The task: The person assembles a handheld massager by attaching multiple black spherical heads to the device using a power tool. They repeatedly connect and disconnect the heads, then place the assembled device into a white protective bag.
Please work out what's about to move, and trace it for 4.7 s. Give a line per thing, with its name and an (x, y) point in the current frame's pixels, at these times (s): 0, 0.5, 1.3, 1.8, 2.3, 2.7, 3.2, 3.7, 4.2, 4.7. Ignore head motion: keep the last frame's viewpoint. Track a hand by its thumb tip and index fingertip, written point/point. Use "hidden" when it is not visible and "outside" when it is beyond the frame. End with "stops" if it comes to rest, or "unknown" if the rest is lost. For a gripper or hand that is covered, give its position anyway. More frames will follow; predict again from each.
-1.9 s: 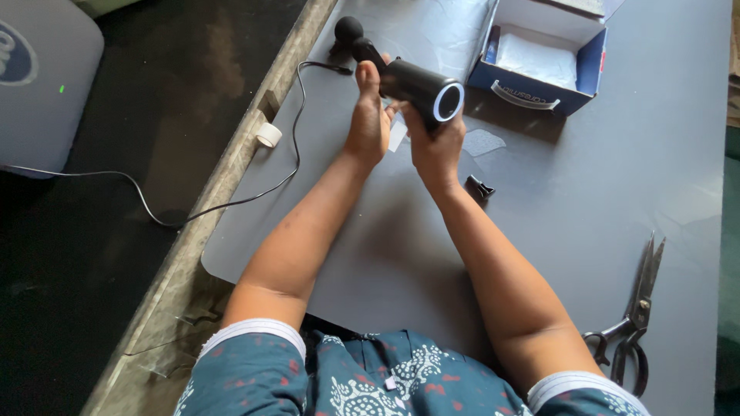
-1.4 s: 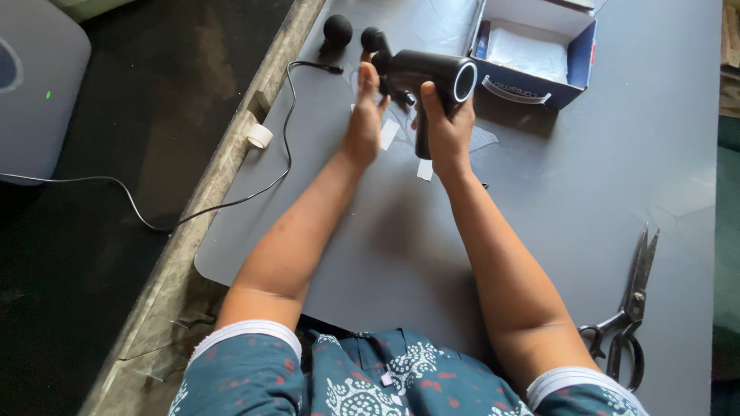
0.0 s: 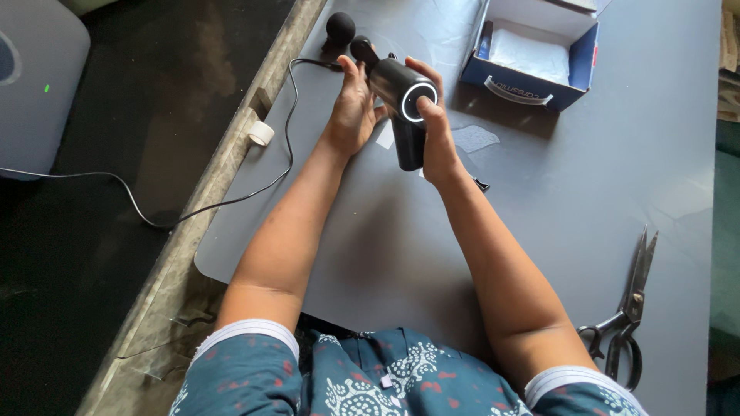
black massage gun: (405, 99) (412, 95) (427, 93) (431, 89) (432, 85) (426, 86) (430, 80) (433, 80) (413, 99) (416, 102)
black three-ball massage head: (365, 54) (367, 55) (384, 56) (417, 33) (447, 43) (469, 51) (483, 59) (481, 60) (415, 42) (360, 80)
black charging cable: (228, 202) (228, 202) (224, 205) (222, 233) (211, 256) (221, 248) (214, 247) (212, 254) (229, 199) (229, 199)
left hand: (337, 61)/(375, 45) (341, 61)/(378, 52) (321, 78)/(313, 51) (344, 85)/(335, 82) (381, 75)/(394, 54) (398, 88)/(411, 74) (396, 97)/(412, 82) (406, 93)/(406, 75) (308, 40)/(328, 48) (353, 66)/(375, 61)
right hand: (421, 104)/(410, 61) (433, 92)/(417, 59) (454, 87)/(432, 56) (476, 81)/(451, 46) (478, 76)/(463, 47) (444, 80)/(458, 48) (432, 82)/(452, 45) (429, 82)/(443, 48) (447, 82)/(421, 50) (395, 143)/(405, 66)

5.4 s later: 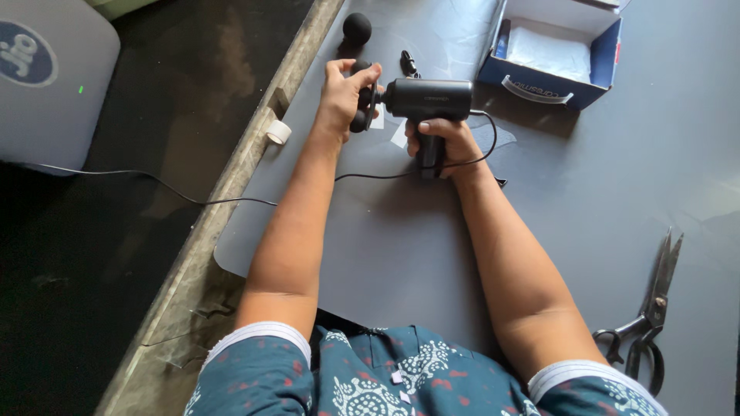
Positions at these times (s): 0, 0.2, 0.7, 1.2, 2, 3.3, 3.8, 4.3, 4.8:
black massage gun: (430, 106) (430, 109) (460, 94) (440, 100) (444, 95) (417, 74) (367, 87) (365, 94) (333, 102)
black three-ball massage head: (364, 97) (364, 106) (400, 79) (364, 95) (352, 73) hidden (422, 85) (429, 83) (433, 83)
left hand: (378, 65)/(361, 64) (371, 75)/(378, 70) (402, 99)/(402, 51) (362, 60)/(366, 82) (356, 58)/(358, 76) (416, 108)/(392, 90) (354, 121)/(340, 99) (358, 118)/(334, 93) (422, 10)/(395, 8)
right hand: (425, 125)/(410, 113) (428, 125)/(411, 117) (467, 98)/(438, 88) (429, 115)/(415, 101) (431, 107)/(417, 104) (417, 113)/(407, 105) (415, 126)/(415, 91) (426, 124)/(423, 87) (445, 113)/(445, 83)

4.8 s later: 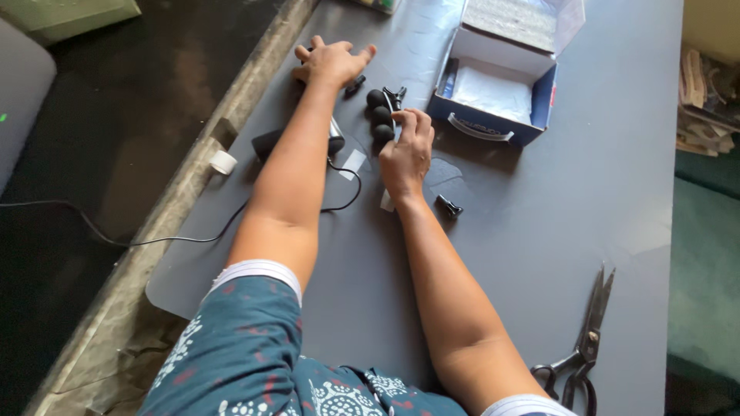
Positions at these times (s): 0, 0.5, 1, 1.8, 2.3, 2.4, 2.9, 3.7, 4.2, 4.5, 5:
black three-ball massage head: (384, 117) (357, 166) stops
black round ball massage head: (310, 55) (347, 97) (354, 124) hidden hidden hidden hidden (326, 104) stops
white translucent zip pouch: (493, 92) (493, 92) (472, 83) (416, 89) (380, 104) (388, 105) (392, 100) (398, 103) (412, 88) (409, 90) (362, 101)
black fork massage head: (395, 97) (395, 117) (395, 134) (382, 145) stops
black bullet massage head: (355, 84) (394, 113) hidden hidden hidden hidden hidden hidden hidden hidden hidden
left hand: (373, 50)/(349, 46) (394, 124)/(399, 110) (409, 161)/(404, 127) (402, 130)/(385, 91) (357, 111)/(354, 106) (369, 116)/(366, 109) (373, 122)/(373, 115) (348, 110)/(350, 110) (375, 122)/(375, 126) (378, 126)/(376, 129) (359, 120)/(350, 123)
right hand: (398, 143)/(396, 117) (419, 132)/(420, 105) (474, 99)/(510, 76) (456, 95)/(463, 72) (445, 108)/(458, 89) (397, 119)/(414, 99) (389, 118)/(383, 112) (438, 105)/(453, 80) (436, 95)/(440, 99) (438, 99)/(437, 105) (416, 113)/(418, 104)

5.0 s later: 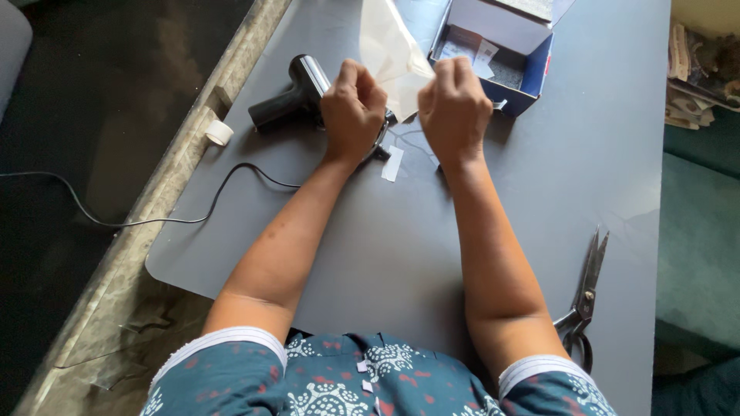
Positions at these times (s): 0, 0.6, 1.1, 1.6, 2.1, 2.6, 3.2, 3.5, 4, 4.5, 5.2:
white translucent zip pouch: (393, 58) (407, 48) (437, 70) (434, 93) (423, 90) (422, 95) (436, 82) (433, 73) (433, 72) (448, 68) (455, 67)
black fork massage head: (401, 110) (401, 110) (401, 110) (405, 105) (417, 100) (424, 119) hidden hidden hidden hidden hidden
black bullet massage head: hidden hidden hidden (377, 82) (377, 82) (377, 82) (377, 82) (380, 89) (392, 51) hidden hidden
left hand: (376, 83)/(367, 85) (407, 98)/(392, 90) (377, 77)/(382, 67) (400, 124)/(395, 120) (403, 105)/(397, 101) (384, 72)/(379, 68) (393, 95)/(385, 74) (398, 111)/(386, 104) (401, 57)/(380, 48) (395, 74)/(393, 73) (431, 167)/(445, 149)
right hand: (437, 78)/(441, 68) (423, 84)/(416, 62) (470, 69)/(460, 40) (448, 84)/(438, 71) (436, 88)/(423, 69) (439, 85)/(428, 64) (463, 67)/(458, 47) (448, 63)/(446, 41) (448, 61)/(453, 30) (475, 53)/(480, 22) (483, 56)/(489, 23)

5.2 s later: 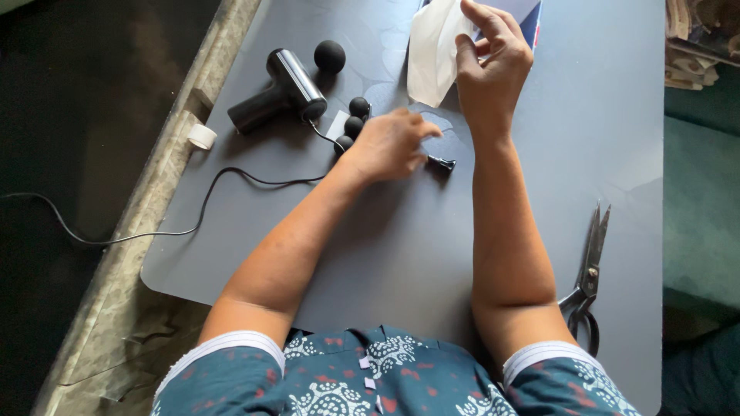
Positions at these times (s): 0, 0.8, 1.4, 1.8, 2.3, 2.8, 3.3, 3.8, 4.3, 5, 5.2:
black massage gun: (284, 91) (284, 91) (284, 91) (284, 91) (284, 91) (284, 91) (284, 91) (284, 91) (284, 91) (290, 86) (294, 63)
black round ball massage head: (330, 55) (330, 55) (328, 55) (328, 55) (330, 28) (379, 53) hidden hidden hidden hidden hidden
white translucent zip pouch: (435, 51) (400, 70) (405, 57) (401, 61) (384, 71) (402, 89) (391, 72) (396, 85) (393, 79) (430, 37) (430, 37)
black flat massage head: (441, 164) (383, 51) hidden hidden hidden hidden hidden hidden hidden hidden hidden
left hand: (420, 156)/(433, 137) (381, 61)/(376, 39) (337, 59)/(344, 45) (339, 78)/(331, 41) (344, 31)/(329, 1) (409, 70)/(365, 33) (417, 89)/(396, 83) (397, 77)/(384, 75) (394, 72)/(388, 42) (288, 120)/(263, 89) (303, 94)/(276, 80)
right hand: (462, 38)/(466, 3) (412, 62)/(406, 16) (431, 59)/(414, 11) (425, 63)/(405, 18) (411, 63)/(404, 37) (417, 64)/(413, 32) (421, 60)/(415, 30) (448, 29)/(442, 24) (410, 67)/(422, 60) (365, 94)/(371, 66) (389, 82)/(390, 59)

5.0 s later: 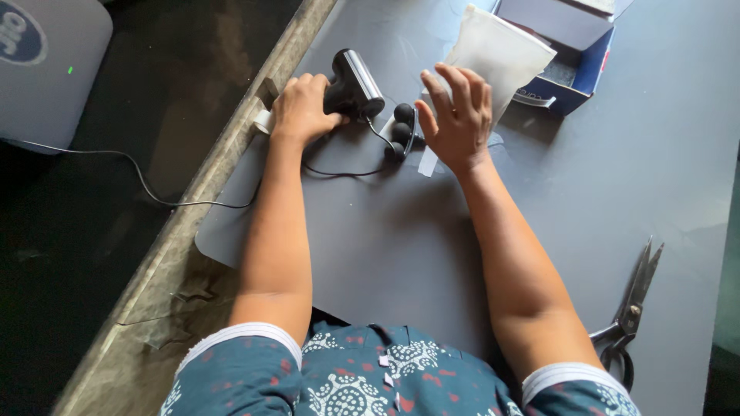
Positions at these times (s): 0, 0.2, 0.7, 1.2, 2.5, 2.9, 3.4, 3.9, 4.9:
black massage gun: (351, 88) (359, 67) (426, 53) (456, 82) (446, 83) (439, 83) (442, 83) (450, 83) (444, 86)
black three-ball massage head: (402, 133) (402, 133) (402, 133) (390, 111) (381, 56) (378, 65) (376, 60) (384, 56) (379, 61)
left hand: (343, 120)/(324, 89) (361, 96)/(338, 81) (425, 92)/(419, 78) (412, 117)/(400, 94) (380, 62)/(374, 39) (376, 67)/(381, 51) (345, 52)/(370, 68) (387, 101)/(382, 36) (390, 84)/(388, 52)
right hand: (421, 101)/(430, 75) (446, 92)/(450, 69) (428, 86)/(426, 76) (451, 94)/(445, 87) (455, 93)/(435, 94) (451, 94)/(433, 94) (455, 94)/(436, 94) (470, 92)/(436, 98) (463, 93)/(434, 98)

